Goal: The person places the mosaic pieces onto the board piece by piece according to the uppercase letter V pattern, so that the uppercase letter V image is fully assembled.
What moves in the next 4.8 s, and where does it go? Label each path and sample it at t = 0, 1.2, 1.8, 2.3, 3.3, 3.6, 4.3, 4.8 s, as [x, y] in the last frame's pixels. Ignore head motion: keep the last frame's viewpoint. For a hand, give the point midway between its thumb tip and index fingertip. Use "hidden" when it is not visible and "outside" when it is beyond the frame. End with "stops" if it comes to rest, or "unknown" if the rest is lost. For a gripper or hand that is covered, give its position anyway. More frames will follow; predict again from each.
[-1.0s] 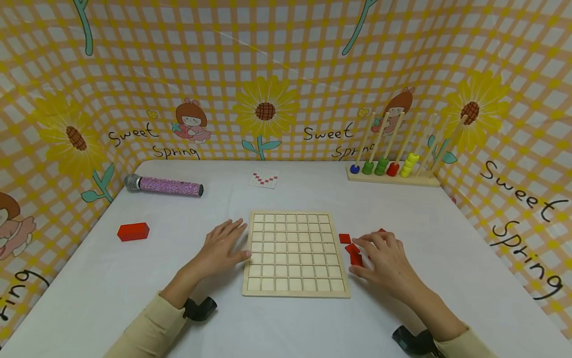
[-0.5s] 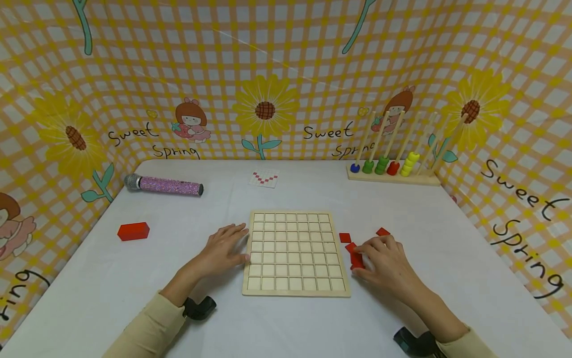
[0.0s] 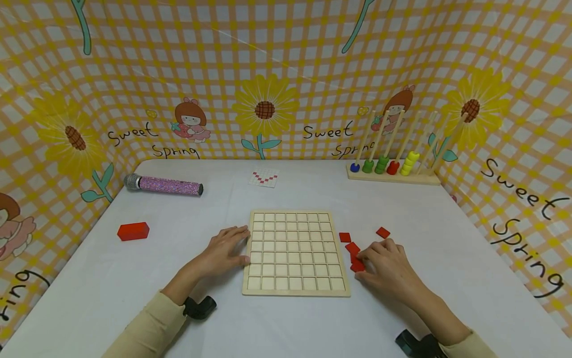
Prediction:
red square mosaic tile: [357, 266] [358, 266] [357, 265] [345, 262] [311, 265] [304, 266] [297, 268] [296, 269]
right hand: [371, 264] [376, 265] [373, 264] [361, 262] [327, 264] [320, 265] [314, 267] [312, 268]

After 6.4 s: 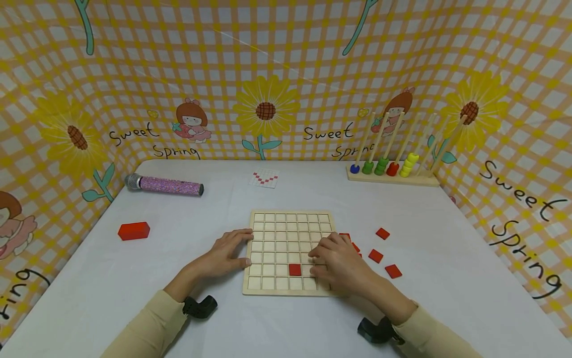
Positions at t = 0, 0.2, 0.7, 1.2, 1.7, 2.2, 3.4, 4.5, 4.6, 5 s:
red square mosaic tile: [356, 258] [356, 258] [356, 258] [356, 258] [356, 258] [356, 258] [356, 258] [335, 256] [331, 256] [320, 255]
right hand: [325, 263] [332, 261] [348, 258] [360, 256] [370, 257] [374, 257] [374, 258] [352, 255] [349, 255] [338, 255]

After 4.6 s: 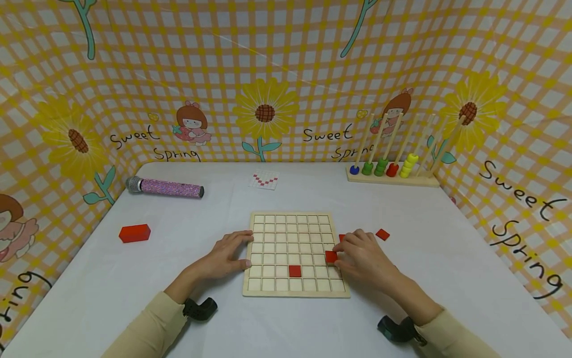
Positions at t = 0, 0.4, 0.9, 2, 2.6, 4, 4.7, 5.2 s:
red square mosaic tile: [331, 257] [319, 256] [307, 258] [286, 259] stops
right hand: [349, 256] [338, 256] [326, 257] [305, 256] [301, 256] [303, 254] [325, 251] [341, 248]

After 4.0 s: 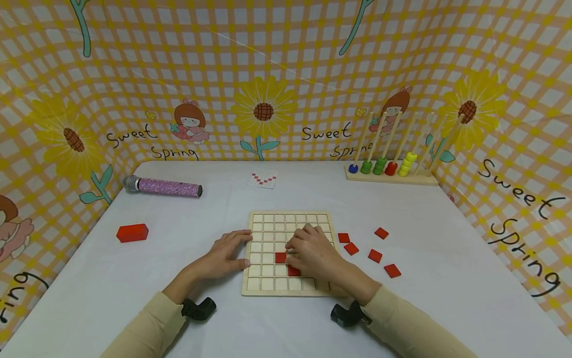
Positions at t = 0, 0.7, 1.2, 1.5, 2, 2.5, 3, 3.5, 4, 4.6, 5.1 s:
red square mosaic tile: [351, 249] [351, 249] [351, 249] [351, 249] [351, 249] [351, 249] [353, 247] [355, 248] [354, 248] [350, 246] [340, 244]
right hand: [302, 253] [324, 250] [340, 247] [346, 247] [356, 246] [363, 245] [368, 246] [373, 248] [374, 247] [368, 246] [359, 246]

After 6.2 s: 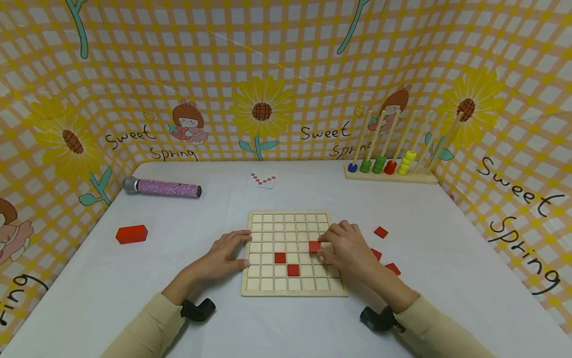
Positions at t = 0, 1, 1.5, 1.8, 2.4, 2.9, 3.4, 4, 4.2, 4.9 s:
red square mosaic tile: [315, 247] [288, 245] [278, 245] [273, 245] [269, 246] stops
right hand: [333, 245] [309, 243] [298, 243] [294, 243] [289, 244] [287, 244] [287, 245] [292, 242] [297, 242] [320, 241]

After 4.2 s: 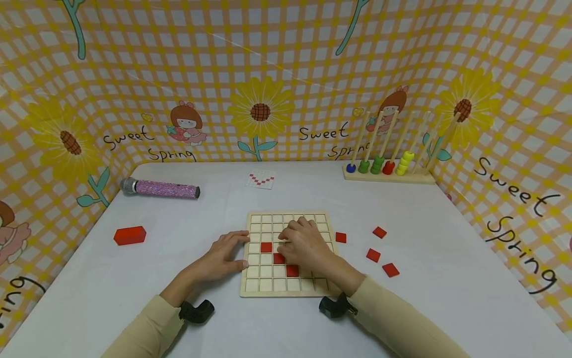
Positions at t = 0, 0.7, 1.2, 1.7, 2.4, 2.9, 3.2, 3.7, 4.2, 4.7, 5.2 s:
red square mosaic tile: [373, 255] [373, 255] [373, 255] [373, 255] [373, 255] [373, 255] [373, 255] [373, 255] [373, 255] [370, 253] [359, 249]
right hand: [296, 243] [318, 241] [337, 240] [355, 242] [373, 245] [379, 249] [383, 251] [386, 253] [388, 254] [386, 252] [375, 249]

